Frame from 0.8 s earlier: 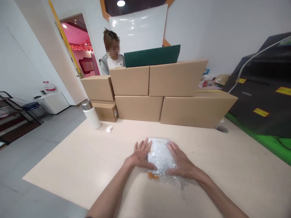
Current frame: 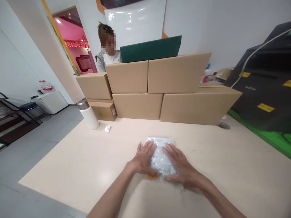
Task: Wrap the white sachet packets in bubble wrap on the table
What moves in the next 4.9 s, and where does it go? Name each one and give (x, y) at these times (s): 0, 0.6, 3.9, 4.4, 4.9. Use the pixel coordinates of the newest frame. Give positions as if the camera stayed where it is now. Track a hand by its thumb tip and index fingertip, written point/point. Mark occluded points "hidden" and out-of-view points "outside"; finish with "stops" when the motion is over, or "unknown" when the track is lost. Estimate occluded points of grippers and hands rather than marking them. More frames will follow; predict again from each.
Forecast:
white sachet packet with yellow circles: (161, 157) (161, 155) (161, 162) (138, 148) (136, 153)
clear bubble wrap sheet: (161, 160) (162, 159) (173, 161) (179, 161) (181, 162)
left hand: (161, 178)/(157, 144) (158, 160)/(156, 141) (151, 160)/(146, 162) (127, 143)/(125, 146) (126, 149)/(123, 148)
right hand: (165, 178)/(161, 148) (166, 164)/(163, 145) (199, 140)/(208, 138) (203, 144)/(214, 141) (208, 140)/(217, 130)

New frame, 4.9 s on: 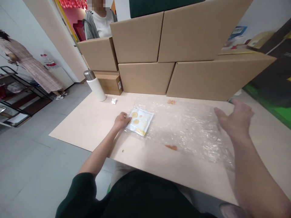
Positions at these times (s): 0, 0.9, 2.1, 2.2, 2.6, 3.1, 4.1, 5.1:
white sachet packet with yellow circles: (140, 121) (136, 122) (156, 123) (159, 122) (190, 122) (186, 119) (162, 121) (163, 122)
clear bubble wrap sheet: (180, 128) (171, 121) (177, 122) (178, 122) (189, 116) (188, 116) (164, 123) (165, 126)
left hand: (131, 118)/(127, 117) (129, 121)/(126, 122) (149, 115)/(143, 112) (151, 112)/(148, 110) (196, 128)/(198, 119) (195, 136)/(200, 129) (156, 115)/(147, 107) (161, 134)/(160, 113)
right hand: (212, 109)/(225, 100) (144, 123)/(143, 117) (161, 117)/(160, 125) unknown

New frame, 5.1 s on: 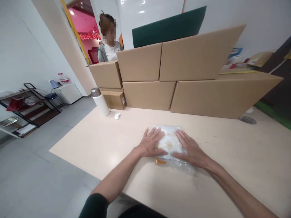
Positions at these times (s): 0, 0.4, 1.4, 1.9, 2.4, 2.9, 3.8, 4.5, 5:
white sachet packet with yellow circles: (169, 142) (169, 144) (168, 143) (176, 146) (173, 144) (151, 132) (156, 138) stops
clear bubble wrap sheet: (171, 147) (170, 148) (170, 145) (179, 150) (178, 149) (165, 132) (175, 136) (173, 137) (162, 138)
left hand: (167, 156)/(164, 132) (166, 164)/(163, 133) (162, 156)/(162, 130) (180, 173)/(175, 137) (171, 146)/(173, 136) unknown
right hand: (172, 153)/(174, 132) (173, 160)/(175, 134) (177, 162)/(175, 133) (187, 136)/(186, 132) (187, 136)/(183, 135) (202, 130)/(196, 128) (200, 134)/(205, 130) (201, 143)/(198, 127) (180, 146)/(177, 137)

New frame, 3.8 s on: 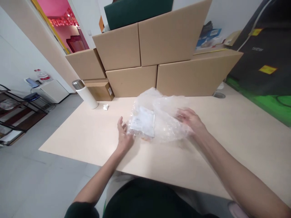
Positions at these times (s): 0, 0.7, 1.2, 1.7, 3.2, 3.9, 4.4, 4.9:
white sachet packet with yellow circles: (143, 122) (143, 123) (144, 123) (136, 118) (121, 121) (141, 125) (139, 123) (146, 118)
clear bubble wrap sheet: (157, 117) (156, 117) (146, 120) (146, 120) (150, 119) (157, 118) (156, 117) (159, 116)
left hand: (135, 128)/(122, 117) (116, 130)/(112, 125) (134, 128)/(132, 132) (128, 125)/(126, 125) (113, 124)/(112, 122) (139, 128)/(137, 120) (134, 126)/(127, 118) (147, 122)/(135, 106)
right hand: (178, 111)/(182, 108) (178, 119)/(177, 106) (162, 125)/(160, 118) (146, 125)/(147, 119) (124, 122)/(122, 124) (142, 121)/(142, 119) (147, 118)/(145, 113) (148, 114)/(143, 117)

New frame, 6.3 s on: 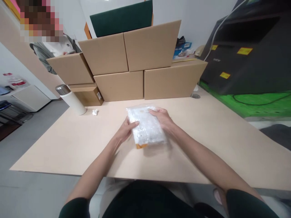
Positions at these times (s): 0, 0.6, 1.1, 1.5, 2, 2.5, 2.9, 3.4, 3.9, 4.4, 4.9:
white sachet packet with yellow circles: (147, 128) (143, 126) (142, 127) (142, 127) (144, 126) (142, 126) (143, 126) (141, 138) (141, 144) (141, 143) (125, 133)
clear bubble wrap sheet: (147, 128) (144, 127) (143, 127) (143, 126) (143, 126) (142, 127) (141, 125) (140, 131) (140, 137) (142, 136) (146, 123)
left hand: (136, 119)/(138, 114) (138, 128)/(135, 115) (136, 136)/(134, 115) (137, 135)/(134, 115) (134, 127)/(129, 115) (134, 124)/(127, 115) (126, 114)/(127, 122) (127, 115)/(131, 113) (131, 117)/(132, 116) (155, 160)/(157, 132) (117, 129)/(117, 120)
right hand: (147, 109)/(150, 112) (145, 129)/(144, 113) (149, 136)/(145, 113) (147, 134)/(144, 114) (148, 121)/(152, 111) (145, 125)/(150, 112) (148, 122)/(152, 111) (148, 128)/(146, 124) (147, 131)/(146, 131) (145, 130)/(153, 134) (160, 114)/(168, 119)

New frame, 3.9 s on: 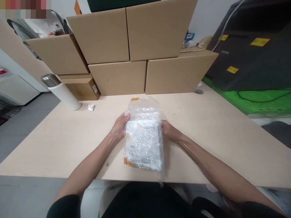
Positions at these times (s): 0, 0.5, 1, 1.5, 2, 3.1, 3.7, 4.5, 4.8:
white sachet packet with yellow circles: (143, 143) (144, 142) (125, 130) (134, 127) (140, 127) (118, 125) (116, 125) (138, 124) (140, 123)
clear bubble wrap sheet: (144, 136) (147, 136) (150, 121) (157, 120) (150, 120) (150, 121) (148, 120) (155, 116) (156, 116)
left hand: (133, 114)/(133, 112) (161, 162)/(165, 132) (117, 127)/(116, 117) (132, 137)/(132, 134) (106, 137)/(105, 132) (105, 129)/(103, 132) (109, 123)/(107, 125) (142, 127)/(138, 118) (131, 116)/(124, 110)
right hand: (151, 130)/(150, 129) (150, 128)/(159, 133) (166, 111)/(174, 116) (171, 109)/(178, 111) (175, 111)/(181, 112) (171, 106)/(171, 105) (116, 126)/(116, 131) (139, 119)/(141, 125) (143, 115)/(141, 122)

